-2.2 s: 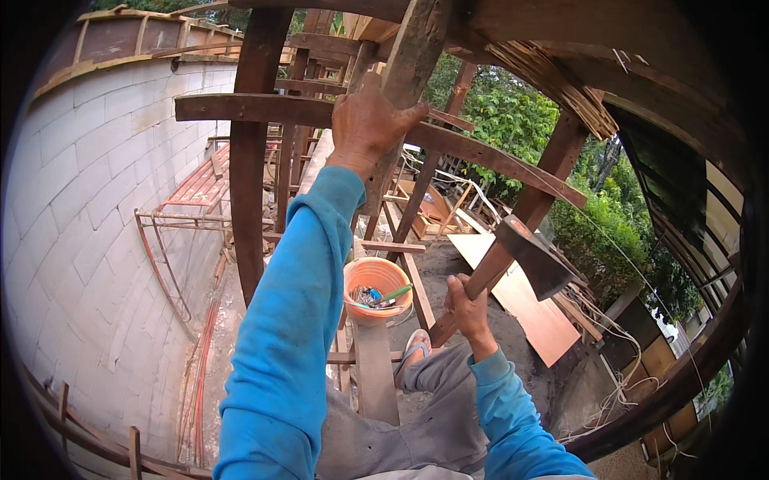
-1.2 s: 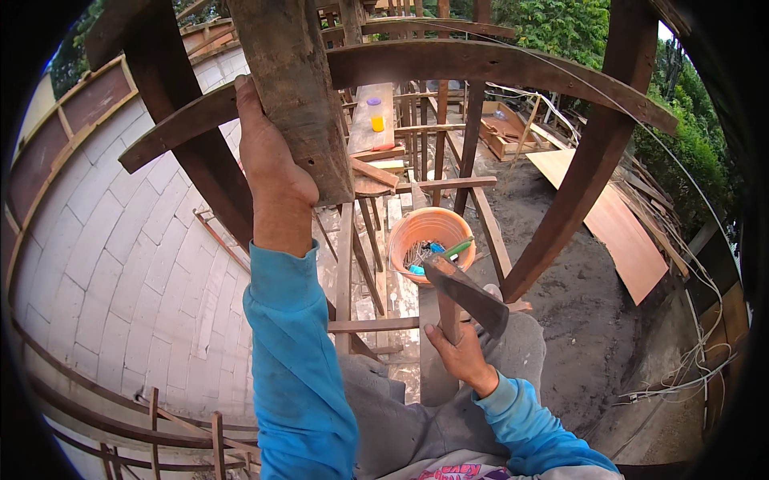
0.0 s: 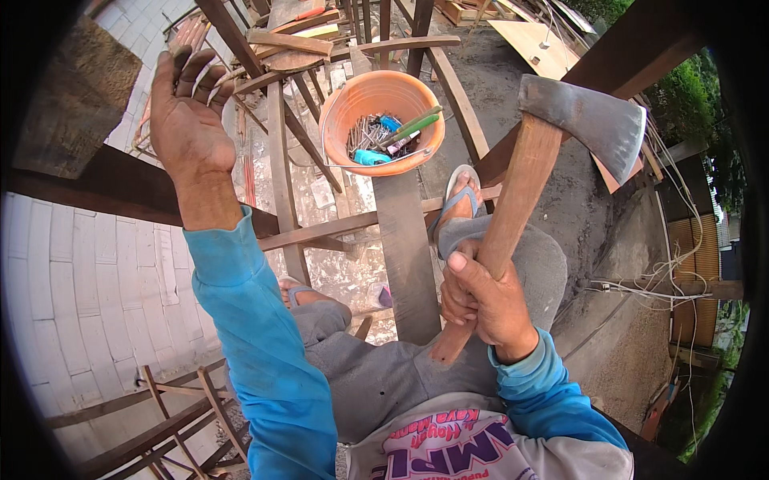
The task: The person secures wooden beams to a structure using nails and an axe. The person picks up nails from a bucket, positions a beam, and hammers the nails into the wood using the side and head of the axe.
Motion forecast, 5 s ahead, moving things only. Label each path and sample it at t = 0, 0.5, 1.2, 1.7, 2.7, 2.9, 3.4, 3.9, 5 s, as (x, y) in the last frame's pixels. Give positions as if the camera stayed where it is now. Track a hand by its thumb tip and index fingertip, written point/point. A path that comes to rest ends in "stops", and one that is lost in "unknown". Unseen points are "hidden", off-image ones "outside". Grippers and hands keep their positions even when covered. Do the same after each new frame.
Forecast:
axe with wooden handle: (524, 186) (544, 202) (547, 194) (545, 193) (451, 207) (430, 222) (516, 201) (599, 289) (536, 116)
left hand: (166, 62)/(188, 49) (356, 125)/(357, 123) (381, 130)/(378, 128) (375, 126)/(374, 127) (79, 171)/(77, 164) unknown
right hand: (454, 253)/(469, 283) (535, 218)/(542, 243) (540, 223)/(543, 245) (540, 221)/(543, 243) (431, 269)/(443, 291) (410, 301)/(419, 309) (437, 342)/(446, 317) (417, 292)/(484, 266) (466, 165)/(473, 160)

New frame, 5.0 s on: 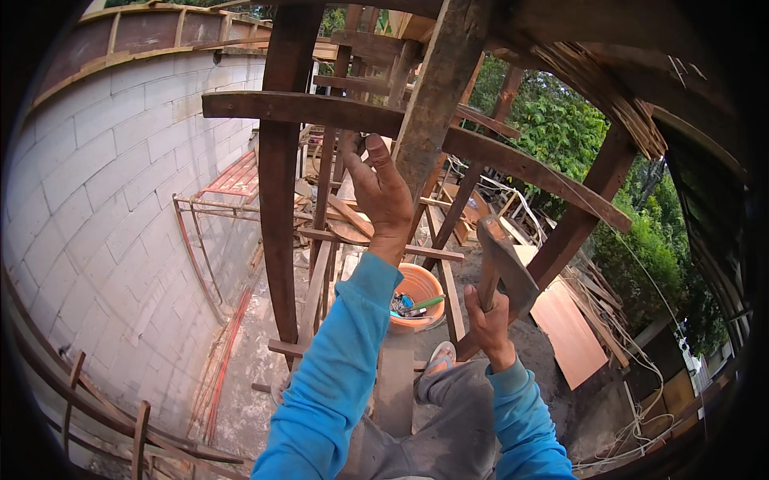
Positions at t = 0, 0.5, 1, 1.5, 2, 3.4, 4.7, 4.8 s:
axe with wooden handle: (490, 276) (529, 294) (467, 205) (510, 239) (610, 329) (485, 198) (516, 204) (629, 292)
left hand: (375, 141)/(365, 136) (349, 122)/(384, 137) (350, 123)/(377, 133) (352, 123)/(375, 131) (343, 122)/(367, 134) (344, 127)/(373, 131) (320, 131)/(362, 128) (323, 132)/(362, 130)
right hand: (467, 290)/(468, 292) (475, 255)/(481, 269) (459, 234)/(468, 247) (482, 251)/(487, 269) (520, 255)/(513, 270) (484, 227)/(489, 234) (492, 228)/(495, 251) (552, 240)/(538, 266)

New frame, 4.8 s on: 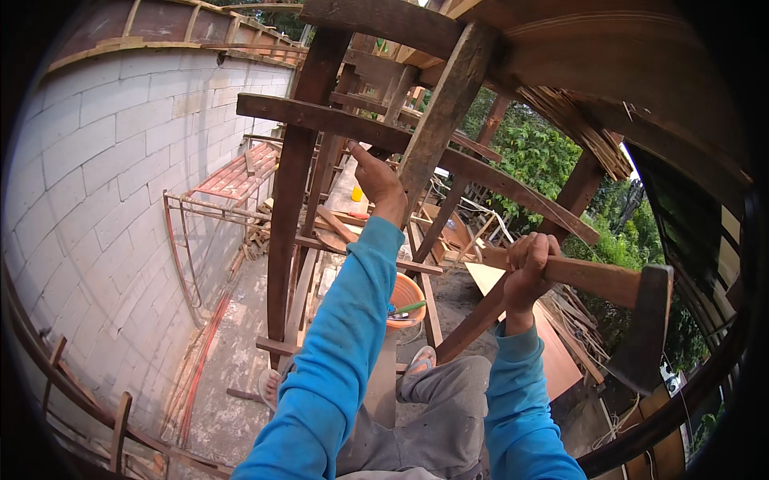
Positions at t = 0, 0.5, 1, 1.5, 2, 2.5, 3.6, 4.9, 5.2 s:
axe with wooden handle: (595, 280) (550, 320) (466, 206) (463, 309) (486, 335) (526, 330) (510, 331) stops
left hand: (350, 141)/(377, 144) (350, 139)/(377, 144) (358, 140)/(388, 139) (424, 155)/(420, 163) (427, 150)/(429, 151) (317, 190)/(319, 178) (380, 310)/(380, 312) (388, 304)/(386, 305) (391, 294)/(389, 293)
right hand: (531, 239)/(520, 261) (511, 247)/(503, 262) (466, 238)/(468, 242) (446, 311)/(447, 319) (461, 317)/(466, 333) (507, 319)/(500, 336) (514, 322)/(509, 341) (521, 324)/(513, 342) (521, 324)/(514, 342)

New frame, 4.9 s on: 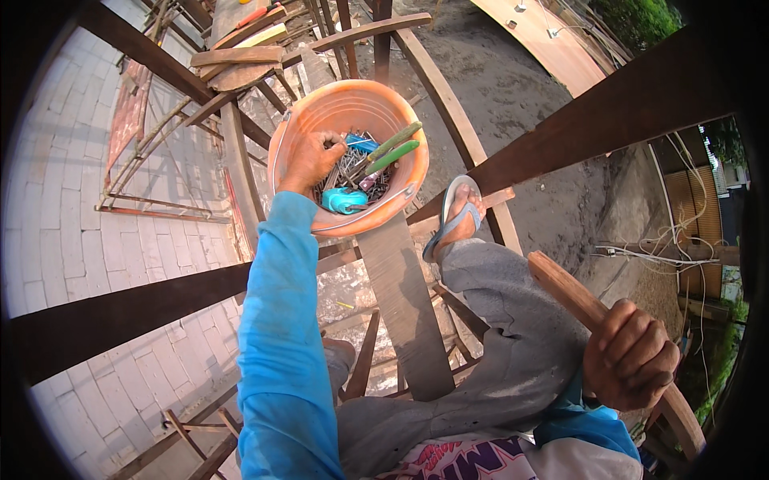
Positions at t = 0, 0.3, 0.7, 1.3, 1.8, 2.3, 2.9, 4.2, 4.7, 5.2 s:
axe with wooden handle: (643, 372) (647, 367) (678, 348) (538, 387) outside hidden hidden hidden hidden hidden
small bunch of metal nails: (348, 143) (333, 135) (257, 179) hidden hidden hidden hidden hidden hidden hidden
left hand: (343, 147)/(342, 147) (335, 132)/(333, 129) (227, 173)/(221, 165) unknown
right hand: (666, 390)/(633, 384) (666, 387)/(635, 381) (607, 319)/(593, 340) (455, 421)/(485, 402) outside unknown

